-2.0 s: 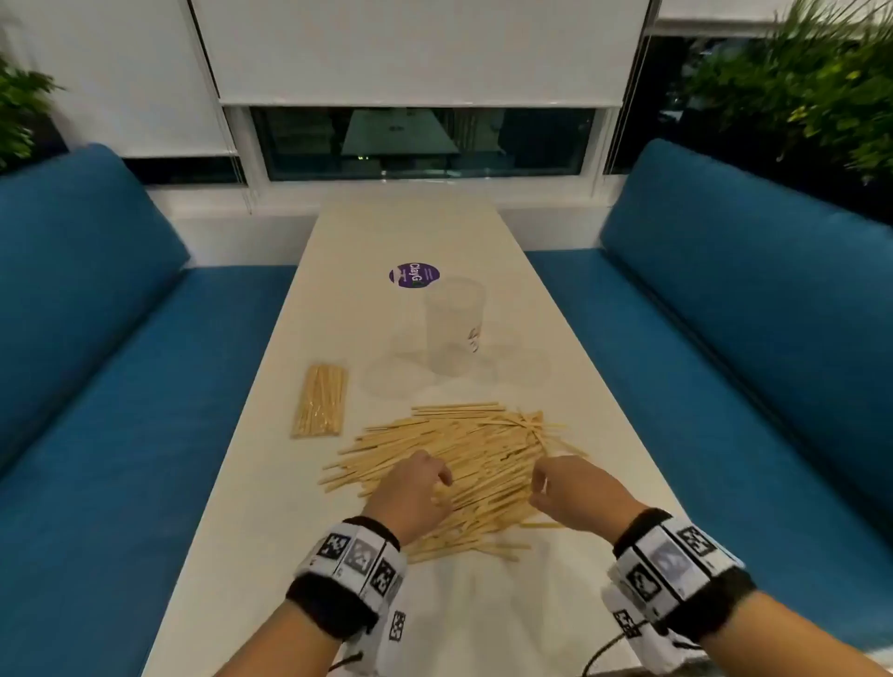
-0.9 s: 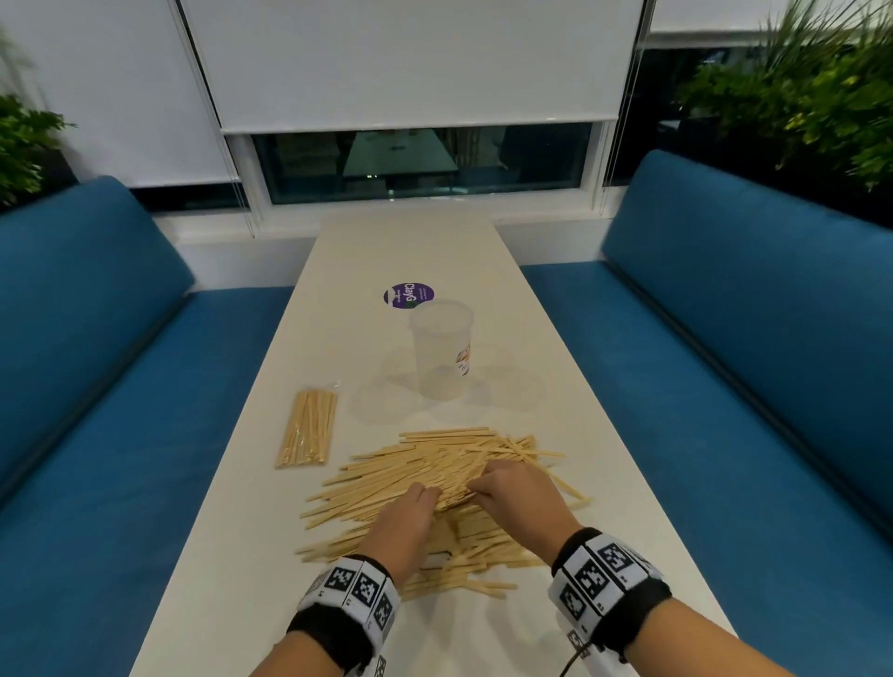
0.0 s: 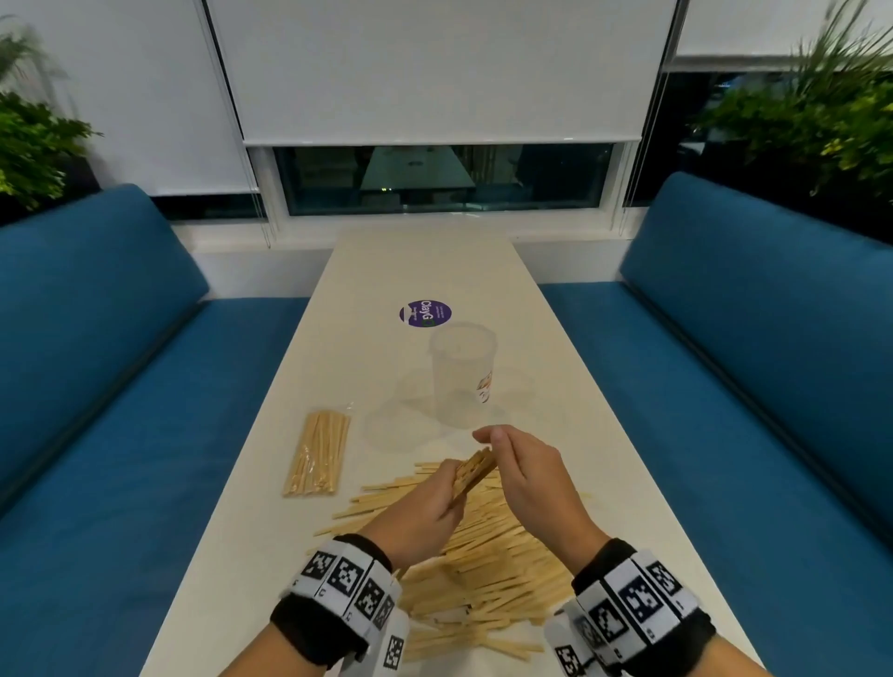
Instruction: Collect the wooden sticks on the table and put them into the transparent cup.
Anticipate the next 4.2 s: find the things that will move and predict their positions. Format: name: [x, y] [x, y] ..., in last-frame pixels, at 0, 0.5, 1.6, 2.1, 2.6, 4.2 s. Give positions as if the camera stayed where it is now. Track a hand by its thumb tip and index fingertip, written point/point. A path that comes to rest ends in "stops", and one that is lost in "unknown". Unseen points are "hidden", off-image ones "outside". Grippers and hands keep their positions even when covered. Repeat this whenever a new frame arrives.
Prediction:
bundle of wooden sticks: [453, 489] [433, 447] [390, 428] [420, 423] [452, 430] [494, 422]
left hand: [472, 489]/[480, 482] [455, 407]/[451, 415] [378, 375]/[379, 378] [438, 397]/[419, 393] [476, 433]/[460, 409] [497, 474]/[492, 455]
right hand: [495, 428]/[471, 430] [484, 428]/[461, 430] [467, 446]/[443, 484] [456, 440]/[430, 463] [427, 423]/[436, 397] [469, 362]/[466, 405]

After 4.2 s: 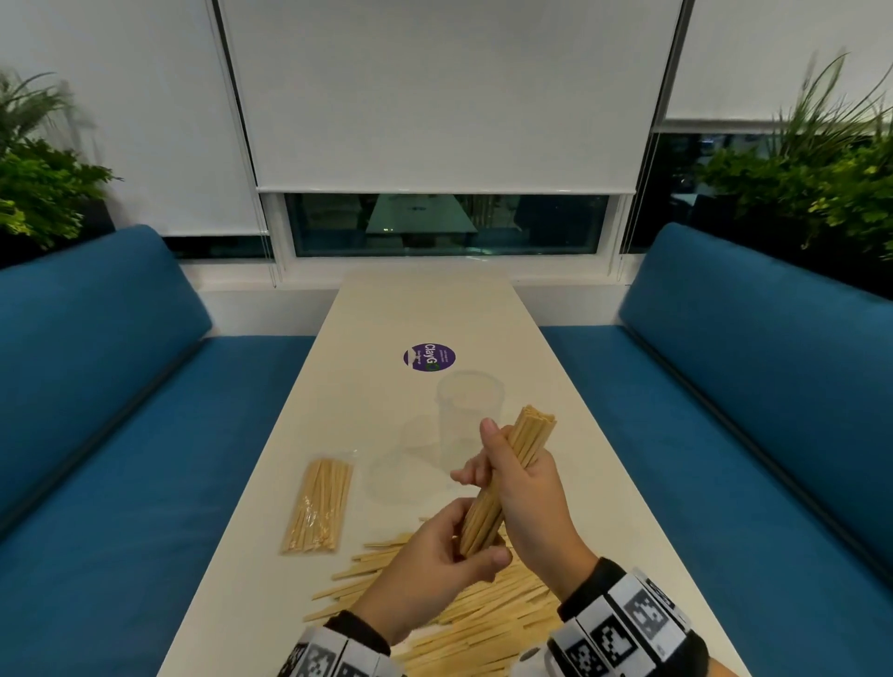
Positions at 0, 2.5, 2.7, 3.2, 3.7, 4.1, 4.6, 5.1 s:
bundle of wooden sticks: [504, 479] [462, 430] stops
bundle of wooden sticks: hidden hidden hidden hidden [445, 587] [413, 569] [432, 668] outside
small bunch of wooden sticks: hidden hidden hidden hidden [560, 586] [498, 606] [494, 582] [515, 551]

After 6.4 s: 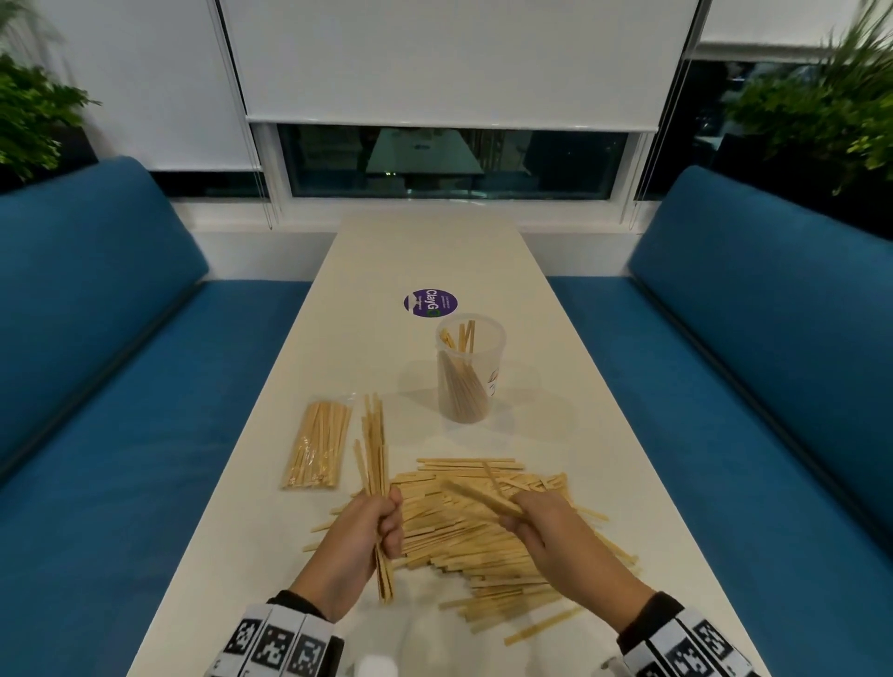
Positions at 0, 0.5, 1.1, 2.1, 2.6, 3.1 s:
bundle of wooden sticks: [378, 496] [435, 452] [392, 412] [490, 429] [516, 406] [466, 436]
left hand: [391, 503]/[399, 507] [478, 430]/[464, 440] [402, 386]/[410, 392] [496, 450]/[480, 417] [471, 425]/[492, 438] [440, 434]/[467, 426]
right hand: [499, 513]/[502, 529] [443, 473]/[418, 441] [461, 440]/[446, 456] [465, 402]/[452, 437] [495, 371]/[486, 404] [424, 424]/[441, 433]

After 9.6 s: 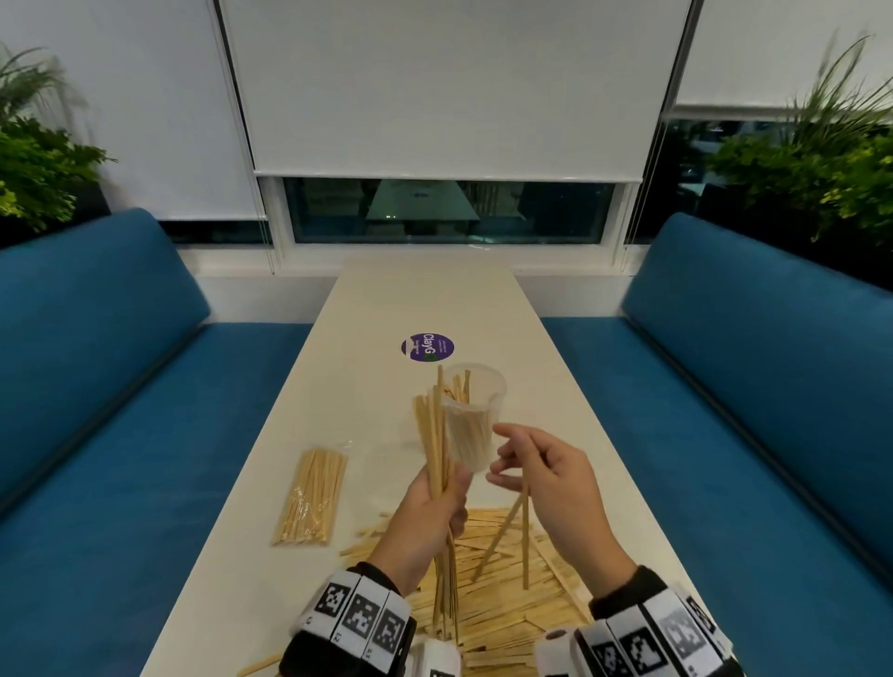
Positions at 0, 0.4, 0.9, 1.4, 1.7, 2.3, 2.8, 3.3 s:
bundle of wooden sticks: [441, 496] [464, 504] [414, 475] [416, 469] [421, 468] [533, 465] [475, 492] [482, 492]
left hand: [471, 463]/[469, 478] [518, 501]/[505, 507] [425, 433]/[447, 462] [443, 441]/[444, 474] [451, 448]/[452, 464] [498, 504]/[502, 514] [456, 491]/[483, 472] [470, 445]/[494, 406]
right hand: [511, 432]/[488, 428] [500, 416]/[477, 406] [491, 484]/[474, 514] [474, 482]/[434, 522] [466, 465]/[431, 489] [516, 422]/[502, 483] [427, 474]/[448, 468] [436, 486]/[463, 521]

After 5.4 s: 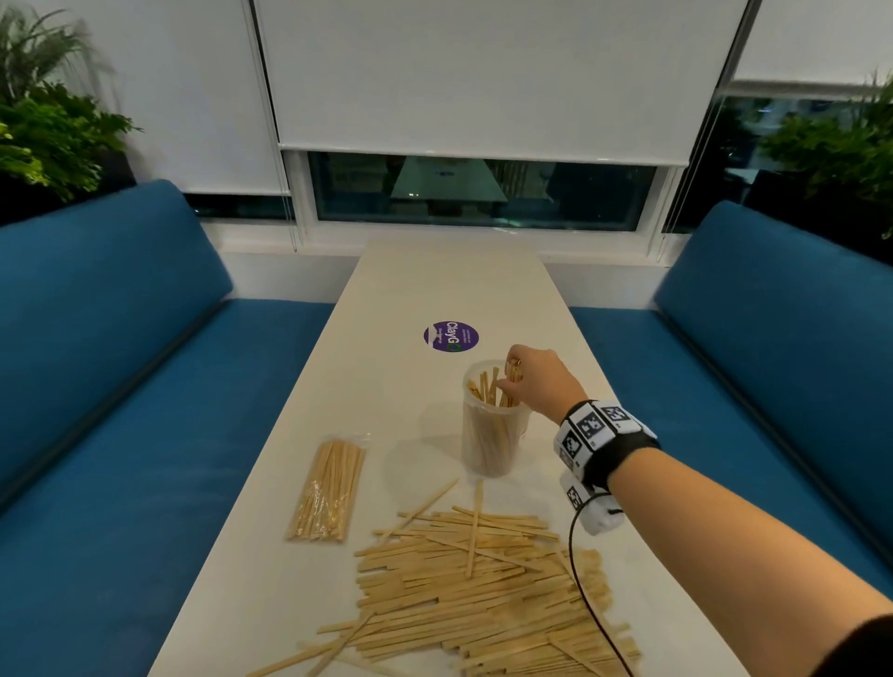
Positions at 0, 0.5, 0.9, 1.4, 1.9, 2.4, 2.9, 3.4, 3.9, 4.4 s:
bundle of wooden sticks: hidden hidden hidden [557, 674] [559, 671] [566, 672] outside [538, 673] [558, 635] [491, 541]
few wooden sticks: [335, 646] [335, 646] [335, 646] [326, 643] [358, 635] [360, 648] [364, 645] [392, 638] [384, 614] [436, 578]

